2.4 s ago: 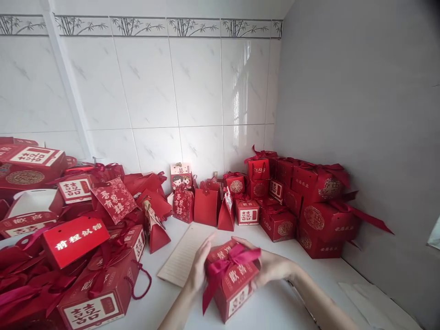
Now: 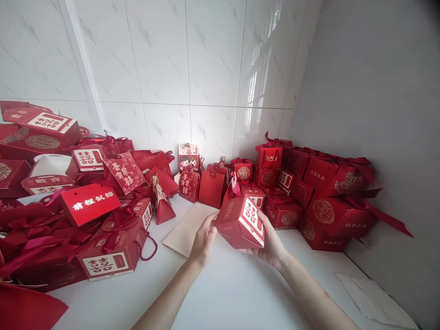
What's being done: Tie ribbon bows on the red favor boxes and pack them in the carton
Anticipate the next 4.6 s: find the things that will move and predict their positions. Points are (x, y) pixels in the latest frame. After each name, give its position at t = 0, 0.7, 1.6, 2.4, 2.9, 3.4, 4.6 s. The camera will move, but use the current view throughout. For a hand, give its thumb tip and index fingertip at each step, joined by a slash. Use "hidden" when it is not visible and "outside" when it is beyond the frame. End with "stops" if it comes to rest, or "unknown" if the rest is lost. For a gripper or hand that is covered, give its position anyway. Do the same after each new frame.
red favor box with white characters and ribbon bow: (240, 223) (234, 225) (226, 231) (220, 225) (220, 228) (221, 227) (223, 230)
left hand: (215, 224)/(221, 212) (207, 218)/(217, 215) (228, 229)/(212, 207) (221, 222)/(205, 213) (220, 221)/(206, 213) (223, 222)/(208, 212) (227, 229)/(212, 213)
right hand: (254, 211)/(241, 220) (241, 242)/(248, 206) (238, 248)/(238, 208) (212, 255)/(217, 272) (214, 268)/(216, 294) (217, 272)/(218, 292) (246, 248)/(253, 252)

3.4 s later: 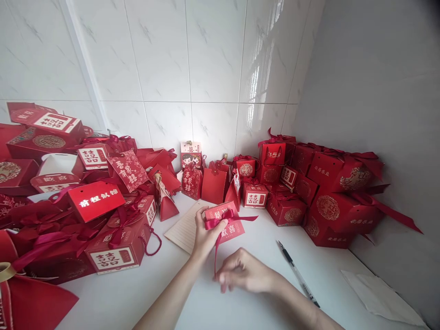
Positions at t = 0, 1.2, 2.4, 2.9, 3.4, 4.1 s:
red favor box with white characters and ribbon bow: (223, 224) (226, 227) (229, 228) (233, 230) (231, 225) (231, 224)
left hand: (225, 219)/(210, 209) (229, 225)/(215, 209) (232, 226)/(217, 209) (234, 224)/(216, 208) (218, 216)/(216, 226) (216, 214)/(214, 224)
right hand: (220, 267)/(221, 286) (249, 244)/(255, 247) (256, 256)/(266, 260) (242, 221)/(253, 233) (243, 218)/(249, 229) (245, 216)/(250, 227)

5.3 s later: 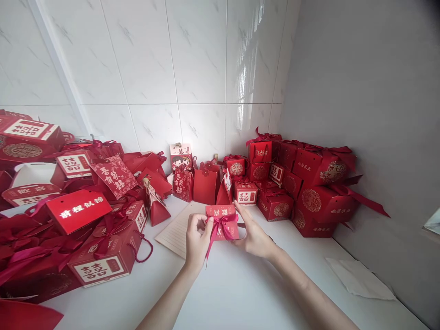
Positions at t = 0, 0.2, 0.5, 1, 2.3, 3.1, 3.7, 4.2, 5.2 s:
red favor box with white characters and ribbon bow: (221, 223) (222, 218) (225, 213) (236, 210) (235, 209) (224, 219) (221, 222) (220, 222) (223, 232)
left hand: (211, 219)/(208, 223) (221, 230)/(224, 233) (223, 232)/(228, 236) (194, 216)/(192, 219) (196, 214)/(209, 212) (207, 215)/(205, 216) (219, 230)/(226, 228) (196, 213)/(198, 215) (209, 233)/(209, 206)
right hand: (232, 239)/(234, 200) (232, 235)/(236, 199) (232, 230)/(244, 197) (254, 202)/(240, 201) (245, 209)/(246, 200) (227, 240)/(231, 211) (227, 241)/(228, 215) (226, 244)/(230, 213) (230, 252)/(232, 215)

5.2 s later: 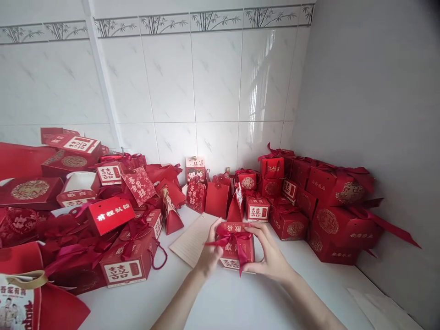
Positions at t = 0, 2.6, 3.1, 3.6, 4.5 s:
red favor box with white characters and ribbon bow: (235, 246) outside outside hidden hidden
left hand: (223, 245)/(223, 219) outside unknown

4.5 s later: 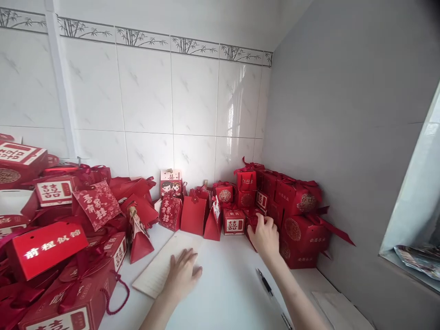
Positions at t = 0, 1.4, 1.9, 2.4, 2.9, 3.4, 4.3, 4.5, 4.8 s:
red favor box with gold emblem, bow and cord handle: (260, 231) (210, 269) (213, 248) (208, 256) (212, 257) (212, 257) (216, 259) (217, 258) (218, 256)
right hand: (253, 228)/(257, 219) (224, 282)/(220, 251) (227, 251)/(224, 269) (216, 265)/(214, 263) (219, 260)/(218, 249) (221, 259)/(220, 250) (221, 259)/(220, 263) (222, 258)/(221, 260) (223, 257)/(221, 258)

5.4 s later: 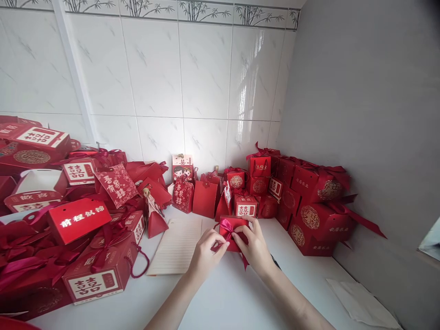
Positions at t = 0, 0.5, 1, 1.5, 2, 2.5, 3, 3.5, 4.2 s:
red favor box with gold emblem, bow and cord handle: (233, 234) (232, 237) (229, 238) (226, 242) (222, 237) (214, 231) (214, 231) (213, 230) (218, 235)
left hand: (225, 241)/(224, 247) (214, 228)/(211, 225) (226, 239)/(217, 216) (226, 248)/(210, 214) (222, 232)/(210, 223) (213, 227)/(198, 224) (215, 229)/(200, 224) unknown
right hand: (236, 232)/(235, 234) (237, 232)/(236, 235) (236, 238)/(231, 238) (235, 239)/(232, 225) (239, 242)/(232, 234) (218, 260)/(220, 261) (219, 255)/(223, 265) (214, 252)/(211, 274) (209, 273)/(212, 294)

